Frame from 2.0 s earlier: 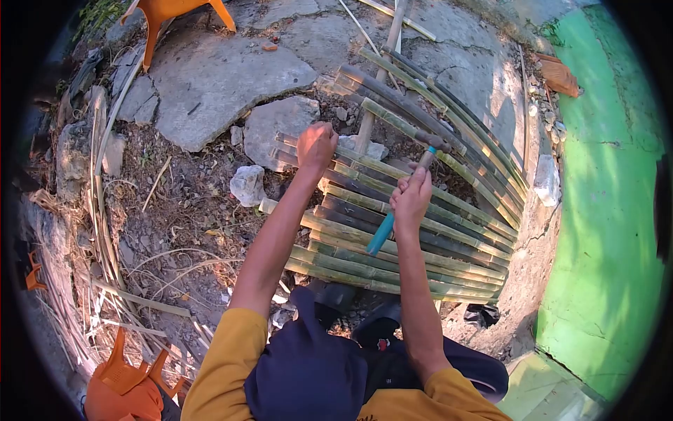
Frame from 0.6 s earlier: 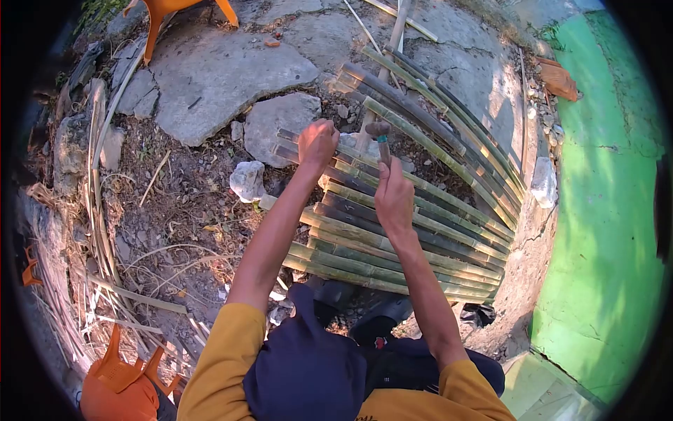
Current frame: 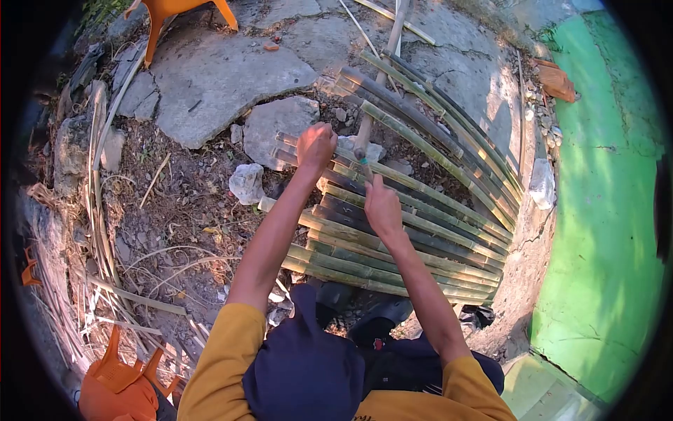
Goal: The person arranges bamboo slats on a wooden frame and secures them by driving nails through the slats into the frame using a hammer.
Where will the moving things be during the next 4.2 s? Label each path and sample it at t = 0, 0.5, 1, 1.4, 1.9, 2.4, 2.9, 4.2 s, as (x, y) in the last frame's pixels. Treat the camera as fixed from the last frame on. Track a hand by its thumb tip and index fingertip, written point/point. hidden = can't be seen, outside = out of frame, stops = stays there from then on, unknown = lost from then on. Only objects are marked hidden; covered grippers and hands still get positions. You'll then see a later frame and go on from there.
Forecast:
hammer with teal handle: (374, 188) (377, 183) (377, 184) (411, 197) (417, 200) (386, 180) (383, 171) (380, 177)
left hand: (334, 131)/(327, 133) (335, 130)/(328, 132) (335, 131)/(328, 134) (336, 133)/(327, 132) (337, 130)/(327, 131) (332, 135)/(325, 131) (359, 183)/(337, 133) (360, 182)/(336, 132)
right hand: (374, 172)/(378, 173) (371, 171)/(376, 176) (371, 174)/(375, 179) (409, 171)/(407, 180) (416, 179)/(412, 186) (382, 171)/(383, 166) (377, 161)/(381, 159) (379, 168)/(380, 161)

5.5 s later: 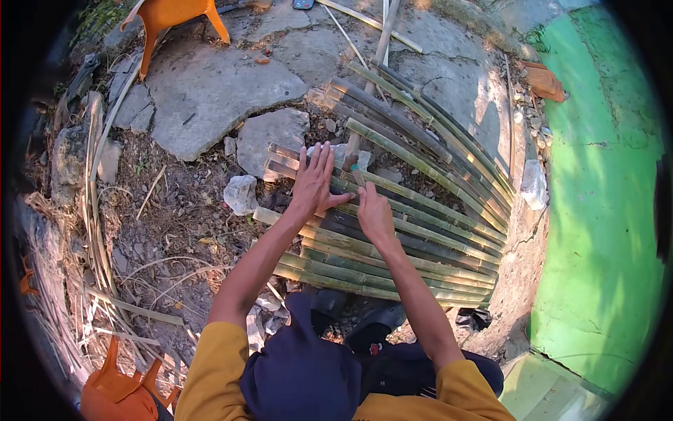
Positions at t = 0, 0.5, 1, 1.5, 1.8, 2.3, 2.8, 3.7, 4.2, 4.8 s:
hammer with teal handle: (365, 194) (384, 186) (386, 191) (370, 190) (373, 188) (367, 201) (406, 199) (393, 191) (384, 180) (374, 167)
left hand: (351, 193)/(330, 143) (354, 193)/(334, 144) (353, 193)/(333, 144) (353, 194)/(333, 144) (352, 198)/(334, 145) (352, 201)/(336, 144) (330, 152)/(316, 126) (318, 132)/(305, 134) (322, 134)/(312, 135) (311, 132)/(310, 127)
right hand: (363, 184)/(367, 186) (384, 180)/(388, 183) (380, 182)/(383, 185) (369, 187)/(374, 188) (370, 192)/(375, 195) (365, 198)/(373, 199) (403, 196)/(404, 201) (391, 187)/(393, 194) (379, 178)/(383, 182) (364, 168)/(377, 164)

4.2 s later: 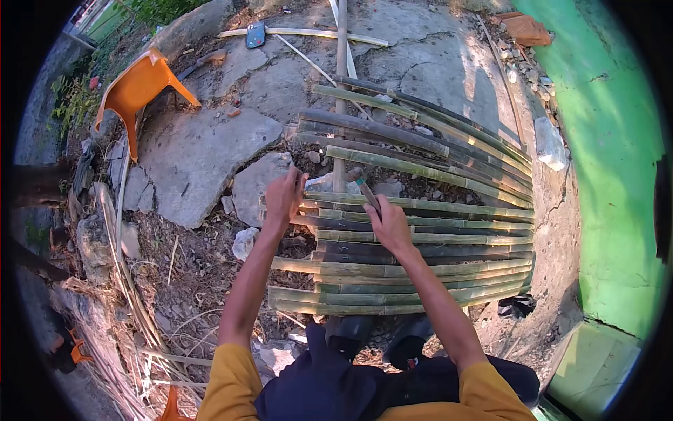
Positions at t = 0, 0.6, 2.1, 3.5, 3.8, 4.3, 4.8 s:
hammer with teal handle: (373, 202) (363, 188) (476, 314) (478, 314) (478, 316) hidden hidden
green bamboo slat: (437, 175) (437, 175) (437, 175) (435, 192) (439, 190) (450, 174) (437, 188)
left hand: (302, 172)/(294, 175) (293, 172)/(291, 167) (375, 226)/(355, 196) (333, 179)/(327, 177) (334, 180)/(327, 179) (335, 181)/(328, 179) (329, 180)/(328, 179)
right hand: (367, 201)/(375, 203) (354, 193)/(366, 185) (470, 308)/(474, 310) (469, 314)/(474, 316) (472, 316)/(477, 317) (460, 335)/(466, 333) (515, 296)/(516, 296)

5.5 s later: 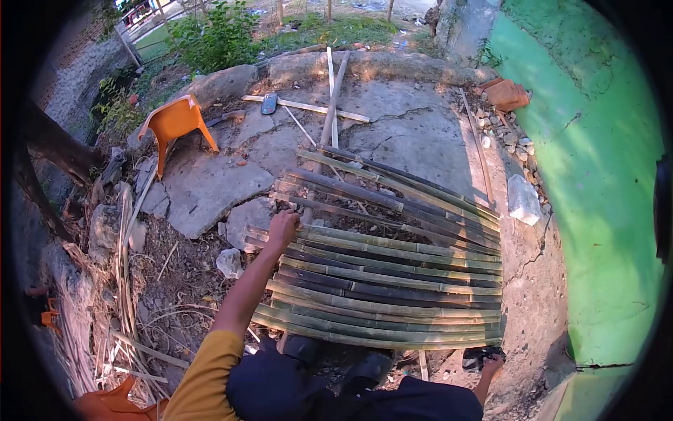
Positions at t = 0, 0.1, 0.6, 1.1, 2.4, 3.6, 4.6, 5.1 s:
hammer with teal handle: hidden hidden hidden hidden hidden hidden (411, 391) (439, 376)
green bamboo slat: (400, 246) (400, 244) (391, 243) (379, 240) (373, 239) (388, 241) (404, 244) (391, 242)
right hand: (486, 356)/(491, 354) (491, 354)/(492, 353) (471, 277)/(468, 268) (307, 217)/(307, 213) (305, 220)/(308, 220) (304, 221)/(306, 221) (409, 388)/(417, 384) (434, 370)/(437, 373)

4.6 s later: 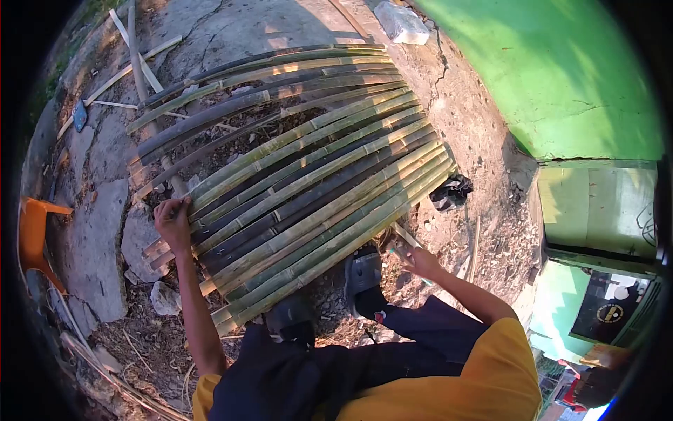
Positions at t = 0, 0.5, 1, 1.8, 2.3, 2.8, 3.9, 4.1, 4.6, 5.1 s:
hammer with teal handle: (410, 263) (431, 242) (198, 203) (202, 218) (194, 215) (198, 222) (200, 221) (199, 211) (201, 218) (203, 221)
green bamboo slat: (297, 133) (288, 138) (278, 141) stops
left hand: (187, 197)/(181, 199) (183, 199)/(176, 201) (182, 201)/(174, 203) (181, 202)/(176, 204) (182, 202)/(176, 204) (184, 201)/(176, 205) (185, 200)/(177, 205) (187, 200)/(178, 206) (178, 217)/(172, 211) (175, 216)/(172, 212)
right hand: (407, 263)/(410, 253) (422, 240)/(427, 240) (198, 207)/(196, 196) (196, 218)/(196, 210) (187, 221)/(191, 214) (191, 219)/(192, 212) (192, 218)/(200, 215) stops

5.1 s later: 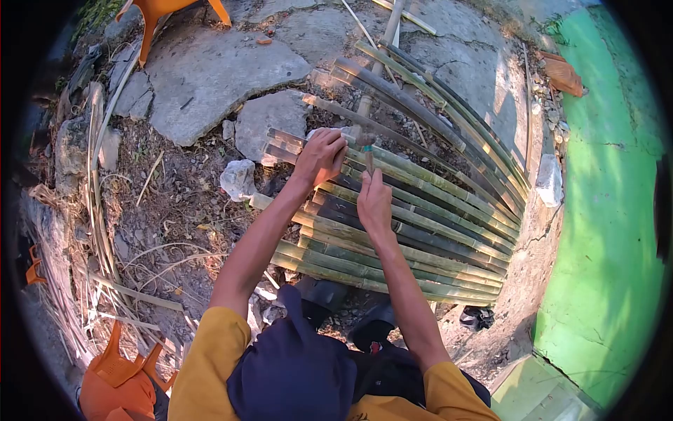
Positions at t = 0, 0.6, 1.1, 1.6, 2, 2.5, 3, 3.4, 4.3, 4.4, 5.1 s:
hammer with teal handle: (371, 179) (386, 178) (364, 180) (372, 181) (379, 180) (371, 184) (390, 163) (372, 171) (371, 177) (386, 170) (377, 177)
right hand: (370, 165)/(372, 170) (373, 163)/(376, 169) (359, 167)/(364, 173) (366, 163)/(369, 170) (367, 162)/(370, 170) (366, 162)/(370, 168) (382, 144)/(382, 150) (364, 161)/(373, 165) (363, 160)/(368, 168) (371, 156)/(373, 165) (369, 164)/(376, 167)

